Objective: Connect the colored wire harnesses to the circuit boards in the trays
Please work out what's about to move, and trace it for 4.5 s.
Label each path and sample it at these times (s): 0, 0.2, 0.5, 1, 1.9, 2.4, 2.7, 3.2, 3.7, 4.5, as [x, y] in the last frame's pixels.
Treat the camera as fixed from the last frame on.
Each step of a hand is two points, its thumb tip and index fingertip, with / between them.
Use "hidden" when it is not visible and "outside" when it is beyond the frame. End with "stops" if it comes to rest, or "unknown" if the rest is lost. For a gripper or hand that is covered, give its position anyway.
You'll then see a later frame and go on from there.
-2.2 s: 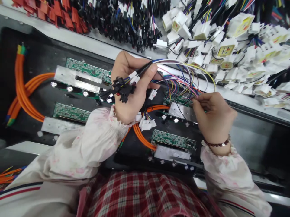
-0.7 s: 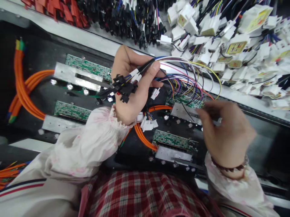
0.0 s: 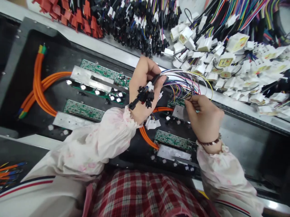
wire harness with black connectors: [158, 78] [158, 80] [162, 84] [158, 89] [118, 85] [118, 85] [118, 85] hidden hidden hidden
wire harness with red connectors: hidden hidden hidden hidden outside hidden outside [122, 77] [122, 77] [110, 73]
left hand: [172, 77]/[160, 77] [171, 78]/[159, 77] [166, 81]/[161, 83] [162, 124]/[165, 112] [94, 7]/outside unknown
right hand: [188, 103]/[188, 103] [187, 102]/[186, 103] [193, 98]/[196, 90] [170, 89]/[171, 77] [168, 45]/[166, 41] [187, 39]/[181, 34] unknown

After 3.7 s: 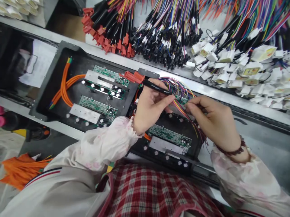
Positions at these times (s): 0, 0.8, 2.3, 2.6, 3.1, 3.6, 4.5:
wire harness with red connectors: [156, 87] [146, 84] [142, 83] [141, 82] [146, 82] [140, 83] [140, 86]
left hand: [179, 99]/[164, 90] [170, 86]/[149, 84] [164, 86]/[148, 80] [165, 83]/[144, 81] [165, 81]/[146, 81] [159, 79]/[143, 83] [156, 78]/[142, 84]
right hand: [186, 106]/[184, 109] [218, 127]/[217, 127] [212, 116]/[211, 113] [210, 114]/[209, 114] [201, 110]/[201, 109] [186, 99]/[184, 97] [174, 99]/[173, 99]

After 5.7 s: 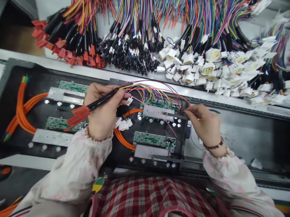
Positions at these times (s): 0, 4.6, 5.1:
black tray with two circuit boards: hidden outside [240, 144]
left hand: [127, 92]/[114, 92] outside/[271, 125] unknown
right hand: [186, 112]/[186, 112] outside unknown

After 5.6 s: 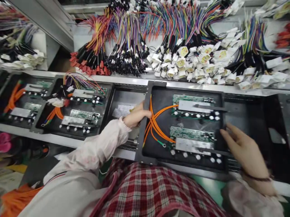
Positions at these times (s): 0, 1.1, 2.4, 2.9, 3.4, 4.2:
black tray with two circuit boards: [184, 128] [155, 127] [164, 125] stops
short harness with white-yellow plug: hidden [264, 56] [157, 70] [141, 84] [141, 83] [137, 84]
left hand: [151, 116]/[156, 107] [133, 100]/[122, 82] [162, 80]/[169, 69] [150, 88]/[143, 85] [149, 88]/[143, 83] [143, 82]/[132, 82]
right hand: [225, 131]/[225, 125] [260, 50]/[266, 55] unknown

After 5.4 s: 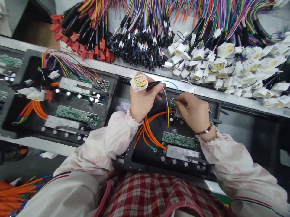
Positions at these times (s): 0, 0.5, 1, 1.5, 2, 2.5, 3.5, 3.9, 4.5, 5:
left hand: [167, 82]/[152, 83] [169, 82]/[152, 83] [168, 83]/[152, 83] [170, 83]/[154, 83] [165, 84]/[153, 83] [164, 84]/[153, 83] [164, 85]/[153, 84] [164, 85]/[153, 84] [164, 86]/[160, 82] [163, 88]/[159, 87]
right hand: [175, 101]/[176, 102] [175, 103]/[177, 103] [174, 99]/[176, 100] [175, 99]/[177, 100] [175, 109]/[177, 108] [175, 102]/[178, 103] [175, 99]/[177, 100] [175, 99]/[177, 100] [175, 103]/[175, 103] [174, 103]/[175, 104]

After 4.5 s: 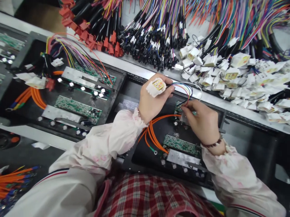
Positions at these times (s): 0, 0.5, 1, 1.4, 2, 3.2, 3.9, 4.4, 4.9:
short harness with white-yellow plug: [168, 85] [167, 87] [172, 99] [165, 100] [155, 96] hidden [148, 122] hidden hidden
long harness with white connectors: hidden hidden hidden hidden [232, 43] [188, 96] [183, 94] [178, 91] [174, 95]
left hand: [174, 88]/[171, 85] [173, 91]/[169, 90] [167, 100]/[165, 105] [160, 101]/[161, 99] [149, 94]/[157, 94] [177, 82]/[180, 89] [212, 89]/[211, 41] [194, 99]/[177, 85] [186, 103]/[169, 89]
right hand: [183, 107]/[182, 107] [181, 107]/[181, 108] [178, 96]/[177, 85] [210, 77]/[209, 65] [235, 46]/[232, 46] [182, 103]/[188, 99] unknown

